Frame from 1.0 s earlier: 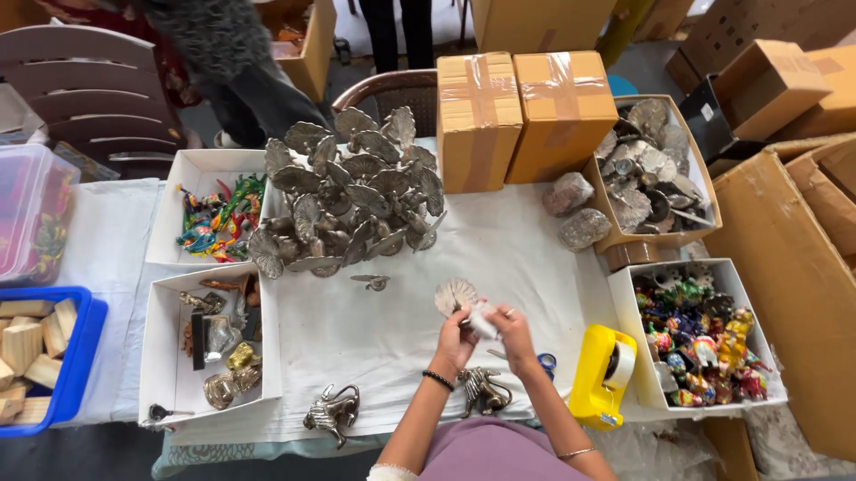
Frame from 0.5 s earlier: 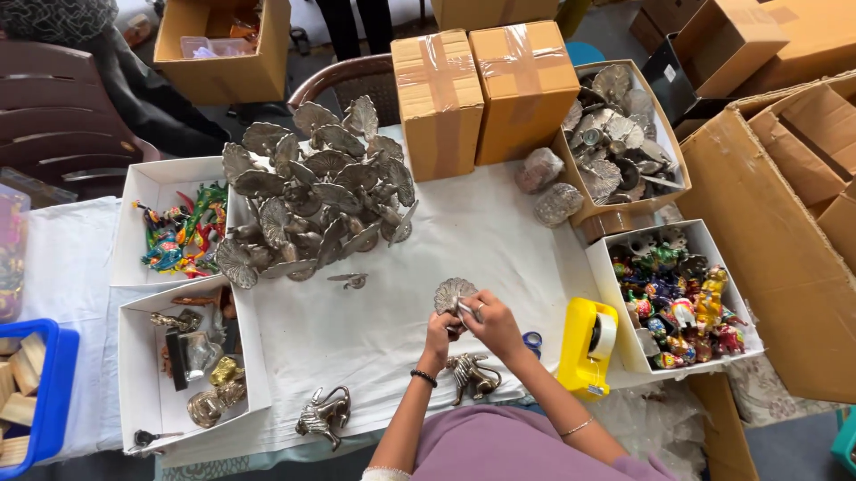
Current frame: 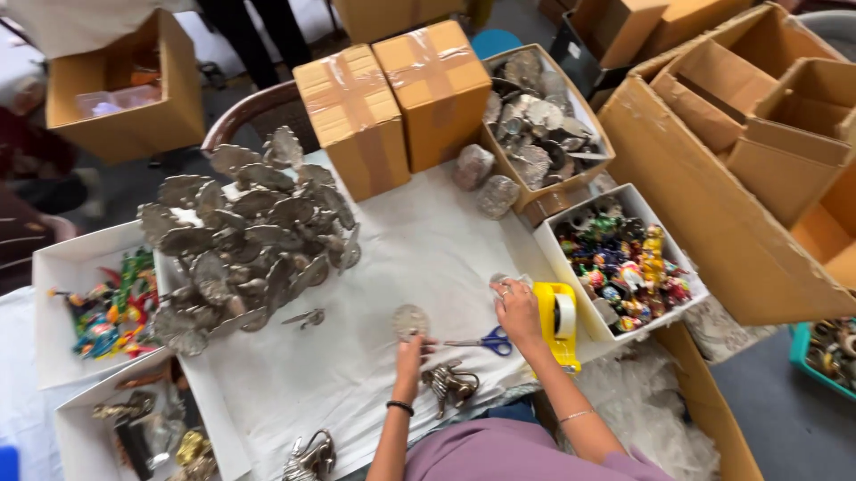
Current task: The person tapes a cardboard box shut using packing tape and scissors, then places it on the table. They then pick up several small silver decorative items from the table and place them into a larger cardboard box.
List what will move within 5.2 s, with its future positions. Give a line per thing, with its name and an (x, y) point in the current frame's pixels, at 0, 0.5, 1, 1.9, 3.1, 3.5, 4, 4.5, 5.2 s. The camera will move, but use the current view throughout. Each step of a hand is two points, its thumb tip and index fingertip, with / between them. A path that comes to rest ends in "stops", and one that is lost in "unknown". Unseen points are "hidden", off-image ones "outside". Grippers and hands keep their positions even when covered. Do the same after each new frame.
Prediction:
silver peacock figurine: (409, 323) (366, 331) (344, 352) stops
silver peacock figurine: (527, 164) (555, 167) (529, 191) (476, 341) (445, 309) (449, 308) (436, 323) (409, 322) (369, 347)
small white cloth: (508, 285) (529, 295) (529, 295) (461, 321) (469, 328) (472, 320) (450, 317) (451, 341) (536, 210)
left hand: (423, 336)/(428, 335) (383, 333)/(380, 332) (393, 325)/(397, 318) (429, 299)/(470, 309) (412, 300)/(432, 280) (436, 296)/(443, 281) (423, 307)/(436, 302) (430, 315)/(389, 320) (376, 347)/(372, 351)
right hand: (498, 301)/(494, 288) (556, 176)/(560, 169) (536, 203)/(536, 196) (475, 320)/(457, 320) (466, 320)/(462, 314) (474, 306)/(469, 296) (460, 316)/(456, 310) (461, 339)/(450, 336) (525, 170)/(532, 165)

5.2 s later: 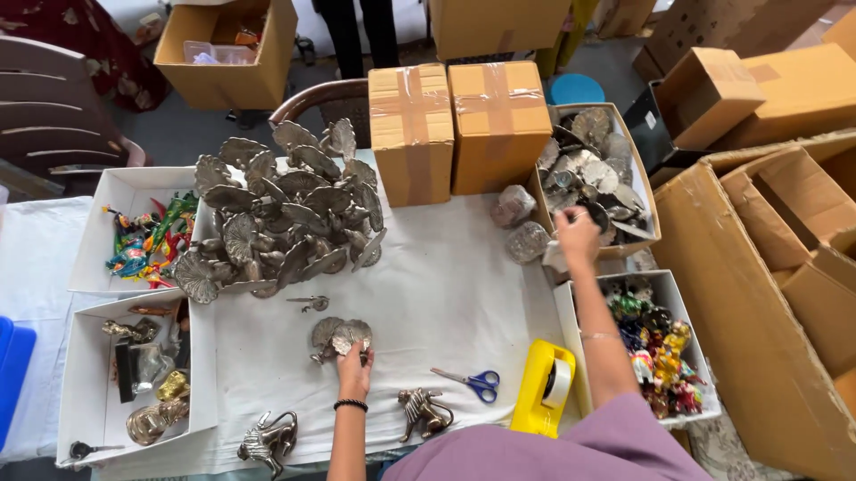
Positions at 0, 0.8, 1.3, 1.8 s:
silver peacock figurine: hidden (601, 173) (614, 187) (412, 329)
small white cloth: (554, 257) hidden hidden (452, 392)
left hand: (360, 340)/(355, 342) (352, 367)/(348, 363) (374, 362)/(376, 355) (393, 316)/(416, 306)
right hand: (556, 213)/(565, 210) (595, 185)/(608, 180) (609, 186)/(608, 181) (426, 355)/(419, 347)

